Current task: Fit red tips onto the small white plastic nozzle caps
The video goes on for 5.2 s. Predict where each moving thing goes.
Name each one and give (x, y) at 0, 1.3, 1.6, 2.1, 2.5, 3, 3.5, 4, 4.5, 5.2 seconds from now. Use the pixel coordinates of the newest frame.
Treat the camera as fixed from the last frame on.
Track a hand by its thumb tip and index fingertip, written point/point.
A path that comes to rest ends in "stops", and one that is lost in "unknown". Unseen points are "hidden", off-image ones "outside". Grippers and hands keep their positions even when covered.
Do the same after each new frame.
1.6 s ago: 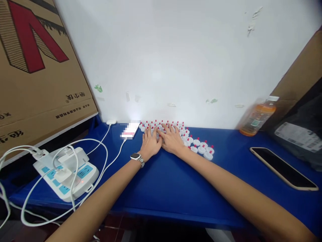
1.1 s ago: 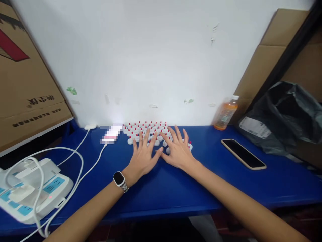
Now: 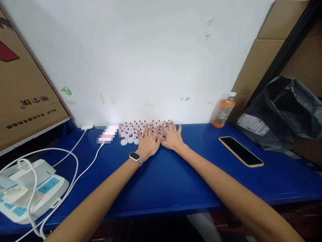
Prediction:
white nozzle cap: hidden (162, 138) (158, 141) (153, 146) (147, 143) (133, 133) (144, 148) (144, 150) (138, 152) (138, 152)
white nozzle cap: hidden hidden hidden hidden hidden hidden hidden (154, 137) (148, 137) (146, 146)
small red tip: hidden hidden (155, 140) (151, 140) (148, 140) (149, 145) (150, 149) (149, 152) stops
left hand: (162, 137)/(160, 126) (157, 152)/(151, 157) (153, 143)/(151, 149) (151, 142)/(149, 149) (153, 144)/(154, 143) (142, 138)/(142, 133) (149, 152)/(149, 148) (147, 152)/(146, 148) (148, 145)/(147, 136) (148, 149)/(144, 151)
right hand: (161, 138)/(160, 126) (161, 136)/(162, 136) (157, 142)/(156, 141) (152, 148)/(152, 148) (150, 142)/(154, 143) (156, 135)/(163, 145) (154, 150)/(153, 150) (153, 139)/(152, 138) (151, 132)/(156, 139) (149, 136)/(155, 147)

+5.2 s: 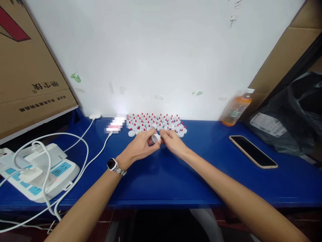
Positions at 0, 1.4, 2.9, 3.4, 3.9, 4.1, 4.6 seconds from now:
white nozzle cap: (156, 138) (147, 138) hidden hidden hidden hidden hidden
white nozzle cap: hidden (154, 130) (157, 136) stops
left hand: (158, 141)/(154, 143) (153, 140)/(149, 135) (155, 138)/(154, 130) (150, 135)/(150, 132) (158, 135)/(158, 128) (158, 136)/(160, 129) (156, 135)/(157, 126)
right hand: (160, 128)/(164, 139) (156, 129)/(156, 129) (158, 135)/(157, 136) (160, 125)/(160, 125) (158, 126)/(161, 129) (159, 126)/(163, 134) (165, 127)/(171, 135)

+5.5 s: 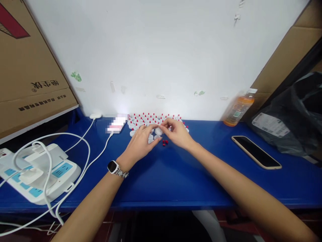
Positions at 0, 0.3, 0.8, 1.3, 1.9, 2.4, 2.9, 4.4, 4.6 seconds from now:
white nozzle cap: hidden hidden hidden (156, 126) (156, 125) (161, 132) (160, 132) (158, 134) (159, 135)
left hand: (160, 138)/(159, 127) (151, 136)/(150, 132) (153, 137)/(153, 135) (153, 135)/(152, 134) (158, 132)/(154, 123) (163, 137)/(163, 128) (162, 137)/(165, 128) (162, 139)/(162, 132) (162, 139)/(161, 131)
right hand: (161, 126)/(162, 129) (160, 130)/(159, 131) (155, 125)/(157, 126) (156, 123)/(158, 122) (160, 120)/(161, 122) (166, 126)/(168, 134) (164, 124)/(170, 136) (170, 145)/(166, 145) (168, 143)/(164, 139)

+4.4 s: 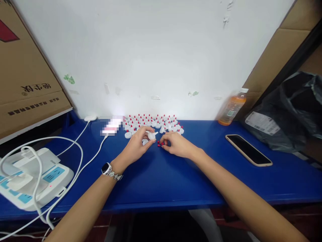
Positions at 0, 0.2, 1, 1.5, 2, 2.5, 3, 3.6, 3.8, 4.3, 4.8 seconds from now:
white nozzle cap: (151, 136) (152, 137) (144, 139) hidden hidden hidden hidden hidden hidden hidden hidden
white nozzle cap: hidden hidden hidden (145, 130) (152, 136) (148, 135) (152, 141) (150, 143) hidden hidden hidden
white nozzle cap: hidden hidden hidden hidden hidden hidden hidden (162, 129) (162, 129) (155, 134) (156, 134)
left hand: (155, 140)/(155, 133) (156, 141)/(155, 132) (146, 143)/(142, 140) (142, 136)/(139, 135) (154, 140)/(156, 134) (152, 139)/(154, 131) (154, 146)/(155, 139) (151, 146)/(154, 137) (153, 145)/(154, 139) (158, 140)/(158, 129) (158, 139)/(159, 131)
right hand: (164, 146)/(160, 146) (162, 144)/(158, 140) (157, 135)/(153, 133) (145, 125)/(145, 126) (155, 131)/(158, 137) (162, 132)/(165, 135) (158, 138)/(156, 136) (166, 132)/(162, 130) (165, 131)/(165, 129) (157, 128)/(159, 132) (158, 126)/(163, 136)

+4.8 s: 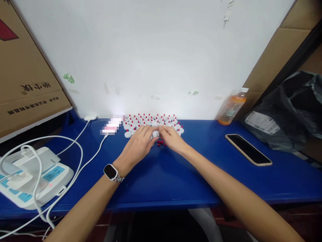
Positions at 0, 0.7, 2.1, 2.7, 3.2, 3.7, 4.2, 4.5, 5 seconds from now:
white nozzle cap: (155, 134) (151, 132) (150, 138) hidden hidden hidden hidden hidden hidden
white nozzle cap: hidden hidden hidden hidden (158, 127) (157, 126) (154, 136) (153, 135) (155, 133)
left hand: (158, 138)/(159, 131) (155, 136)/(155, 126) (155, 137)/(154, 137) (154, 137)/(153, 137) (149, 135)/(152, 128) (149, 135)/(151, 132) (156, 139)/(161, 131) (156, 140)/(153, 134) (157, 139)/(157, 130)
right hand: (157, 126)/(163, 136) (160, 137)/(160, 137) (162, 133)/(161, 133) (157, 130)/(159, 126) (161, 127)/(161, 127) (158, 129)/(161, 130) (158, 140)/(160, 139) (156, 131)/(161, 138) (157, 127)/(161, 138)

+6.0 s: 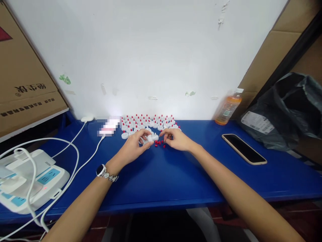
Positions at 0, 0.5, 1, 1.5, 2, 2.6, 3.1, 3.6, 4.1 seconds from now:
white nozzle cap: (150, 138) (146, 144) hidden hidden hidden hidden hidden hidden hidden
white nozzle cap: hidden hidden hidden (160, 126) (151, 134) (152, 134) (152, 134) (152, 135) (154, 136)
left hand: (153, 142)/(152, 136) (148, 149)/(147, 141) (142, 139)/(145, 134) (152, 141)/(153, 141) (154, 138)/(153, 130) (155, 136)/(156, 134) (152, 140)/(156, 131) (154, 140)/(155, 131) (155, 133)/(155, 143)
right hand: (166, 141)/(159, 138) (155, 141)/(153, 142) (150, 140)/(145, 137) (160, 125)/(160, 125) (153, 130)/(154, 131) (154, 128)/(162, 137) (153, 127)/(163, 137) (153, 127)/(161, 137) (156, 128)/(159, 140)

